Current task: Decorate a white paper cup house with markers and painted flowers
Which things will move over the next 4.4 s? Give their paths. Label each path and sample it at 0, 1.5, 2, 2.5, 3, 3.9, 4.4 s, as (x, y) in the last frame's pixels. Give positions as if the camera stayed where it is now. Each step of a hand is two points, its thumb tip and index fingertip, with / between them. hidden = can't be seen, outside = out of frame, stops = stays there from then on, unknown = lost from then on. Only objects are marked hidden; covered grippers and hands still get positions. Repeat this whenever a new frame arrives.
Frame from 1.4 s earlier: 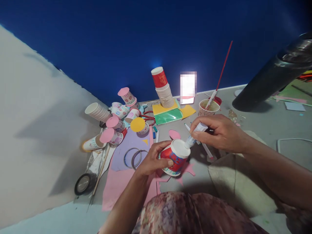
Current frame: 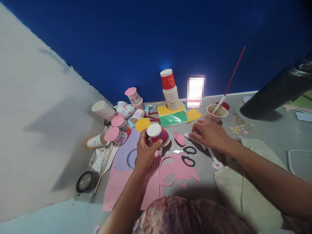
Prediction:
red patterned paper cup: (158, 135) (175, 139) stops
pink paper cone roof: (179, 138) (174, 131) stops
left hand: (163, 139)/(154, 130) (169, 129)/(166, 136) (170, 131)/(167, 136) (169, 129)/(166, 135) (170, 129)/(166, 135) (170, 133)/(171, 125) (168, 131)/(171, 124)
right hand: (189, 133)/(194, 133) (178, 127)/(186, 134) (177, 130)/(184, 135) (176, 129)/(185, 135) (177, 127)/(184, 134) (176, 134)/(172, 123) (180, 131)/(174, 123)

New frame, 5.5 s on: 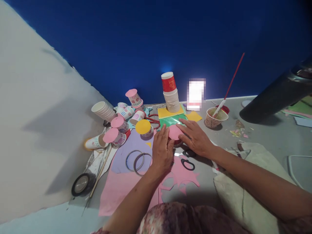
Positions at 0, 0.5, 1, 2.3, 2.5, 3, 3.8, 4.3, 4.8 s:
red patterned paper cup: (176, 142) (175, 140) (172, 136) (174, 139) (174, 140) (177, 133) (117, 135) (91, 132) (108, 121)
pink paper cone roof: (175, 132) (175, 132) (160, 128) (162, 133) (162, 133) (166, 125) (112, 126) (80, 124) (103, 112)
left hand: (173, 140)/(170, 127) (178, 142)/(163, 122) (164, 135)/(157, 120) (159, 132)/(160, 125) (161, 132)/(162, 126) (162, 134)/(158, 121) (124, 136)/(109, 130) (98, 131)/(86, 129) (114, 121)/(106, 117)
right hand: (179, 135)/(174, 125) (188, 127)/(184, 121) (183, 140)/(184, 143) (177, 146)/(179, 151) (177, 146)/(178, 151) (184, 139)/(180, 144) (182, 146)/(177, 150) (180, 152)/(177, 156) (179, 154)/(179, 160)

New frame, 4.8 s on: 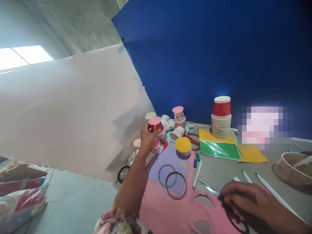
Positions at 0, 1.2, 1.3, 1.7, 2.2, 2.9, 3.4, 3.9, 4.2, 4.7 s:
white paper cup: hidden hidden hidden hidden (151, 116) (149, 112) (214, 160) (235, 179) (234, 176) (214, 164)
left hand: (160, 129)/(154, 124) (142, 130)/(143, 136) (146, 128)/(146, 138) (150, 116)/(151, 118) (152, 122)/(150, 118) (145, 112)/(145, 114) (210, 166)/(202, 165) (226, 176)/(214, 171) (221, 174)/(211, 163) (215, 177)/(214, 160)
right hand: (227, 195)/(223, 203) (227, 198)/(221, 201) (227, 198)/(221, 201) (224, 198)/(222, 201) (223, 198)/(221, 203) (223, 200)/(221, 203) (243, 187)/(233, 157) (255, 180)/(236, 160) (235, 184)/(233, 163) outside

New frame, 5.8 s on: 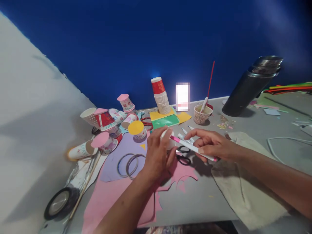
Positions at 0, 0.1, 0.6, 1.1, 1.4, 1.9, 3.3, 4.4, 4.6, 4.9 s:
white paper cup: (169, 138) (167, 137) (167, 137) (167, 137) (169, 138) (169, 139) (165, 144) stops
white marker with pink end: (194, 149) (199, 157) (211, 142) (249, 104) (212, 120) (205, 128) (193, 145) (194, 142) (194, 142) (194, 146)
pink marker cap: (175, 138) (178, 149) (185, 149) (185, 154) (195, 168) stops
left hand: (173, 146)/(172, 131) (175, 150)/(181, 143) (188, 153)/(187, 156) (188, 156)/(186, 166) (177, 145)/(172, 138) (173, 140)/(165, 128) (163, 134)/(169, 138) stops
right hand: (194, 154)/(184, 144) (196, 155)/(186, 152) (191, 145)/(187, 151) (240, 90)/(244, 108) (204, 116)/(203, 123) (198, 127)/(200, 132) (180, 149)/(180, 150) (181, 145)/(180, 146) (181, 146)/(180, 146) (181, 151)/(180, 153)

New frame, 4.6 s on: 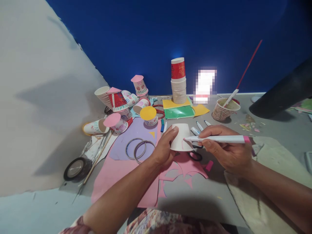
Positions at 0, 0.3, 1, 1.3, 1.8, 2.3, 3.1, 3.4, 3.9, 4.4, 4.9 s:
white marker with pink end: (217, 139) (216, 144) (216, 146) (216, 145) (215, 151) (219, 146) (220, 148) (221, 148) (220, 148) (221, 149) (224, 154)
right hand: (200, 140)/(198, 141) (199, 146)/(197, 148) (199, 147)/(196, 148) (199, 145)/(195, 146) (197, 152)/(192, 152) (201, 143)/(197, 144) (204, 144)/(199, 144) (203, 144)/(199, 144) (202, 145)/(197, 147) (203, 145)/(198, 147) (206, 149)/(202, 155)

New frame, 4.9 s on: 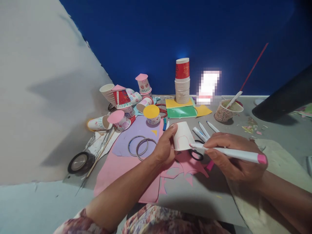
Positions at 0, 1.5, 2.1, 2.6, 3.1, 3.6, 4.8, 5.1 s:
white marker with pink end: (227, 152) (222, 147) (220, 148) (219, 154) (228, 137) (227, 142) (224, 147) (226, 147)
left hand: (179, 122)/(184, 126) (184, 127)/(186, 128) (187, 128)/(186, 128) (184, 126)/(184, 128) stops
right hand: (209, 147)/(205, 152) (204, 143)/(203, 147) (202, 145)/(199, 148) (201, 152)/(199, 157) (212, 134)/(209, 140) (210, 140)/(206, 147) (204, 146)/(204, 153) (205, 145)/(206, 154)

